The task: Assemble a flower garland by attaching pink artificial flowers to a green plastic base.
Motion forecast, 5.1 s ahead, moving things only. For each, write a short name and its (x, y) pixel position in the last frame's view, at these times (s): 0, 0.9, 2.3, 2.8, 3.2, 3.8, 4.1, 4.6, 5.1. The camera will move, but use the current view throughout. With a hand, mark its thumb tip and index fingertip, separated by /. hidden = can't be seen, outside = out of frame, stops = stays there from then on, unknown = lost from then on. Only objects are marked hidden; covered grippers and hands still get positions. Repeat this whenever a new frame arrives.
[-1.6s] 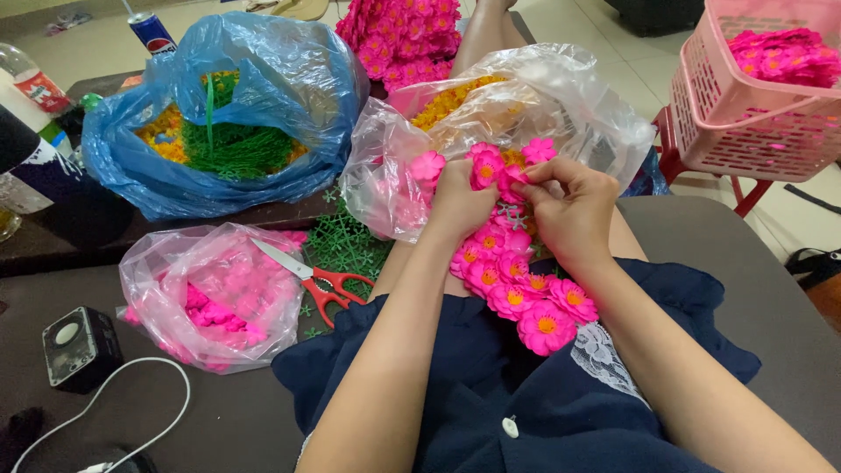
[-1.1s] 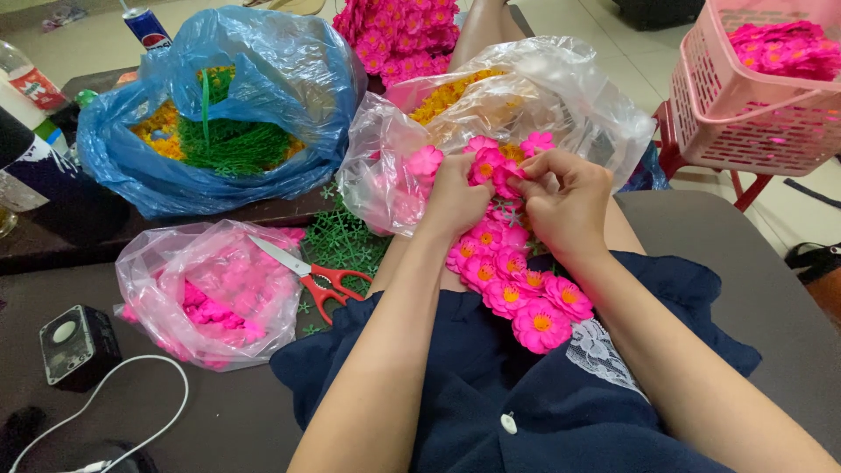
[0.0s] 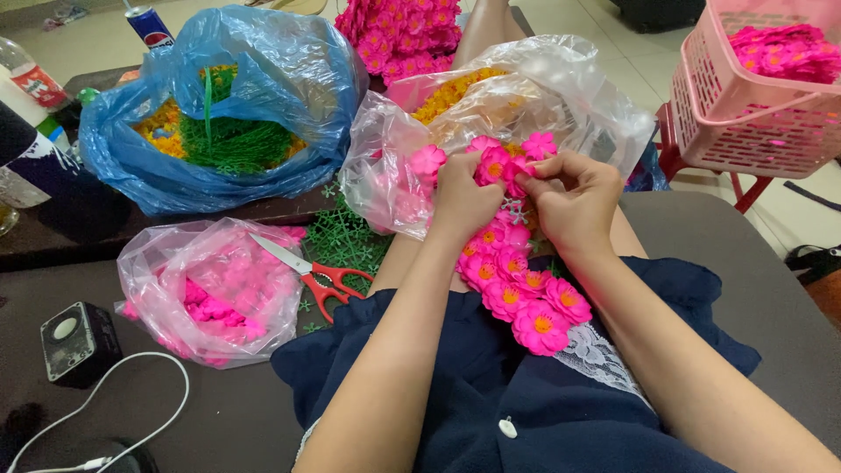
pink flower garland on green plastic base: (511, 255) (513, 260) (508, 256) (511, 253) (513, 255) (513, 257) (513, 257) (519, 257) (534, 289)
left hand: (496, 183)/(498, 184) (513, 178)/(506, 168) (505, 180)/(506, 166) (501, 183)/(499, 172) (499, 185)/(499, 179) (501, 188)/(503, 183) (504, 189)/(502, 184) (514, 172)/(504, 150) (554, 246)/(564, 214)
right hand: (524, 176)/(534, 172) (513, 184)/(523, 184) (516, 165)/(530, 170) (517, 170)/(526, 165) (516, 175)/(533, 172) (515, 178)/(530, 176) (514, 177)/(528, 178) (546, 147)/(545, 151) (573, 136)/(571, 129)

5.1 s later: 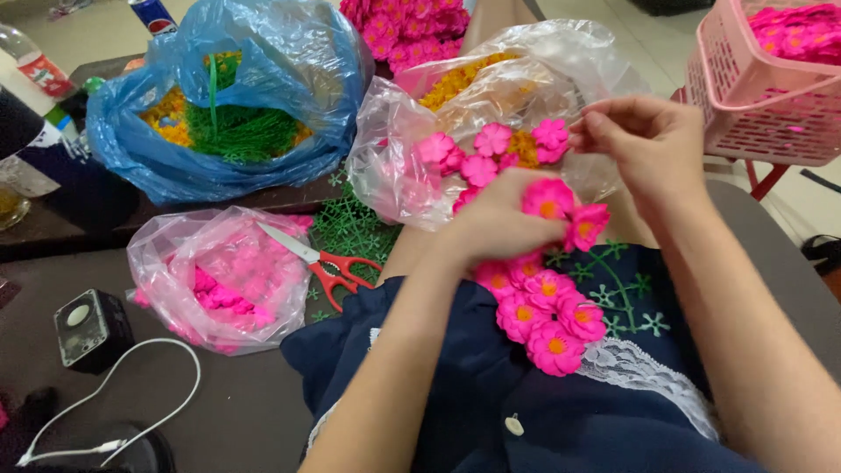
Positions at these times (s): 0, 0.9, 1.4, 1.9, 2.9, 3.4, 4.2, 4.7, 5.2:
pink flower garland on green plastic base: (541, 276) (526, 259) stops
pink artificial flower: (493, 139) (493, 139) (493, 139) (541, 110) (522, 133) (525, 140) (527, 138) (526, 130) (559, 123)
left hand: (562, 233)/(573, 199) (496, 159)/(491, 160) (546, 175)/(555, 180) (540, 116)/(546, 119) (509, 153)/(528, 141) (523, 125)/(523, 147) (530, 136)/(526, 143) (525, 146)/(528, 143) (504, 151)/(512, 150)
right hand: (583, 118)/(582, 111) (553, 136)/(561, 132) (582, 98)/(587, 107) (587, 98)/(579, 98) (536, 119)/(527, 118) (539, 131)/(529, 127) (540, 127)/(527, 124) (538, 125)/(537, 121) (575, 123)/(571, 119)

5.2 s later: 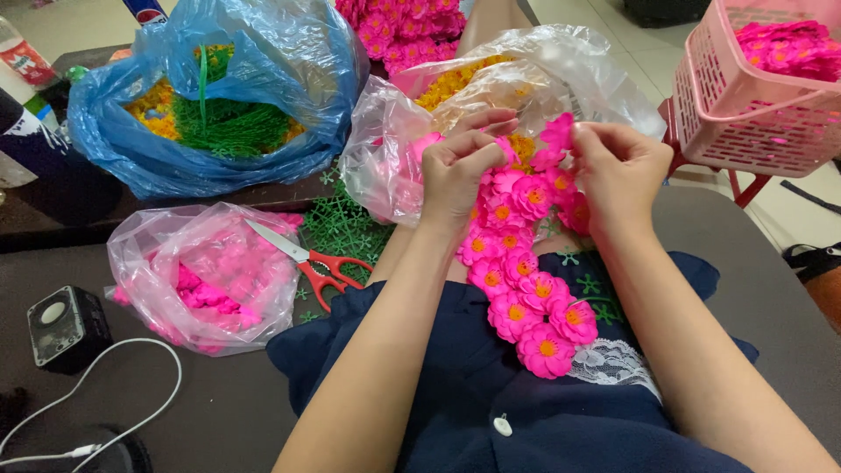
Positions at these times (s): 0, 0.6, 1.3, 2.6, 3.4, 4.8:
pink artificial flower: (559, 131) (553, 132) (526, 145) (585, 138) (577, 140) (582, 133)
left hand: (504, 158)/(512, 157) (500, 141)/(486, 129) (512, 148)/(503, 124) (486, 164)/(486, 156) (513, 174)/(505, 169) (489, 142)/(482, 138)
right hand: (573, 132)/(569, 128) (548, 134)/(549, 120) (529, 151)/(536, 146) (562, 128)/(569, 128) (552, 124)/(559, 123) (543, 135)/(580, 111)

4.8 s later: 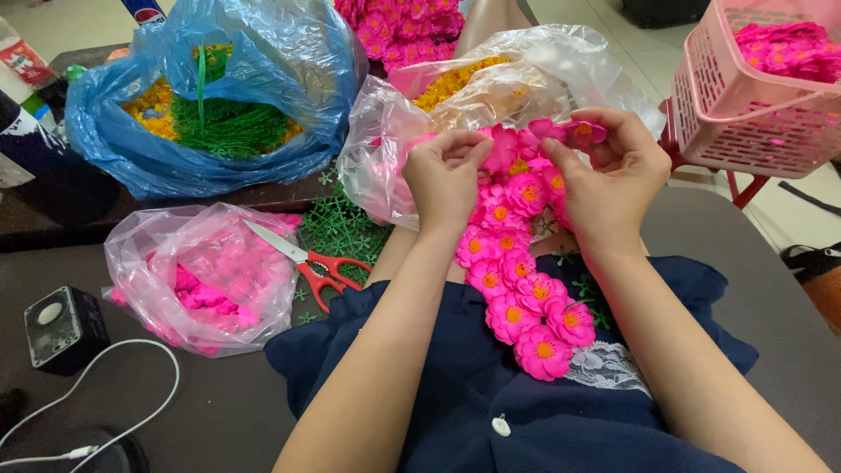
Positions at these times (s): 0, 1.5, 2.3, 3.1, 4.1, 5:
pink artificial flower: (582, 133) (557, 145) (553, 143) (566, 136) (506, 153) (515, 143)
pink fabric petal layer: (499, 148) (512, 148) (510, 154) (516, 147) (500, 157) (513, 147)
left hand: (489, 142)/(482, 138) (512, 148)/(505, 135) (498, 142)/(498, 135) (469, 132)/(458, 111) (492, 125)/(486, 114) (505, 132)/(506, 124)
right hand: (543, 135)/(579, 111) (520, 146)/(552, 121) (516, 153)/(550, 121) (531, 143)/(563, 120) (494, 165)/(504, 148) (505, 156)/(521, 144)

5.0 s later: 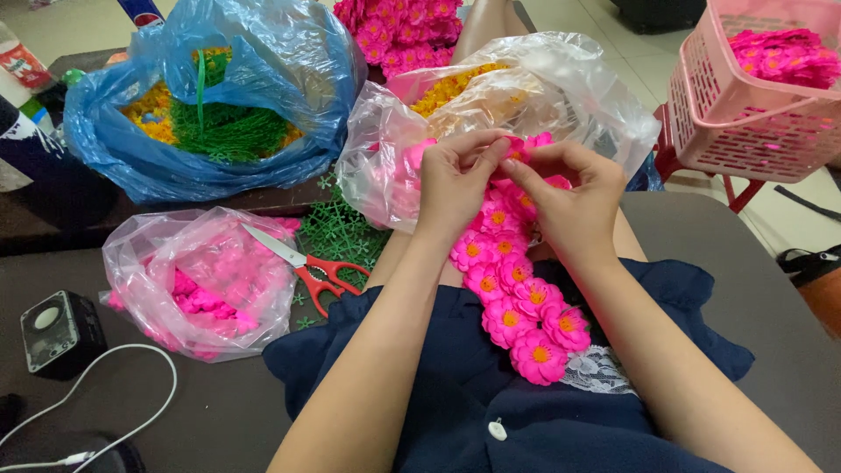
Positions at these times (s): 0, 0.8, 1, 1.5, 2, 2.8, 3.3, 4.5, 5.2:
pink artificial flower: (516, 148) (532, 147) (535, 150) (582, 140) (576, 144) (566, 146) (578, 146) (497, 150) (512, 144)
pink fabric petal layer: (514, 152) (530, 150) (532, 153) hidden hidden hidden hidden hidden hidden
left hand: (506, 138)/(507, 130) (505, 141)/(514, 143) (514, 141)/(519, 140) (519, 174)/(497, 146) (492, 156)/(492, 158) (538, 171)/(504, 126) (516, 161)/(531, 136) (478, 135)/(476, 130) (496, 133)/(497, 130)
right hand: (506, 161)/(522, 150) (507, 148)/(527, 124) (507, 142)/(523, 122) (561, 124)/(572, 120) (555, 129)/(564, 127) (531, 152)/(565, 123) (539, 147)/(577, 126) (496, 160)/(511, 142) (511, 148)/(523, 144)

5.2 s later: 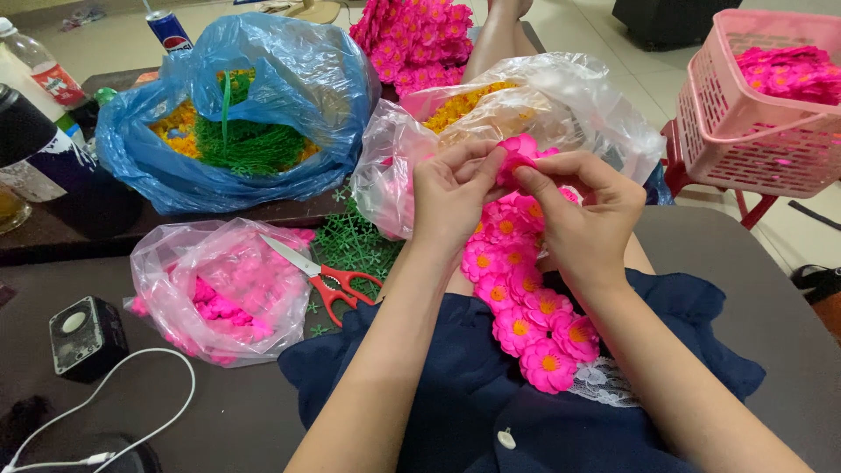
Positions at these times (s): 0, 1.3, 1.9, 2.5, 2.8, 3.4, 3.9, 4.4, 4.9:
pink flower garland on green plastic base: (527, 281) (527, 281) (557, 286) (540, 248) (536, 248) (533, 250) stops
pink artificial flower: (519, 159) (605, 156) (592, 169) (558, 178) (530, 194) stops
left hand: (503, 149)/(504, 146) (537, 215)/(527, 252) (558, 244)/(536, 249) (530, 194)/(532, 187) (519, 208)/(521, 193) (511, 203)/(523, 193) (505, 207)/(521, 201) (507, 198)/(524, 195) (509, 203)/(516, 194)
right hand: (517, 163)/(529, 159) (604, 143)/(605, 159) (588, 167)/(589, 164) (546, 189)/(553, 171) (536, 189)/(551, 184) (533, 188)/(550, 182) (522, 199)/(539, 194) (524, 194)/(541, 195) (519, 196)/(535, 191)

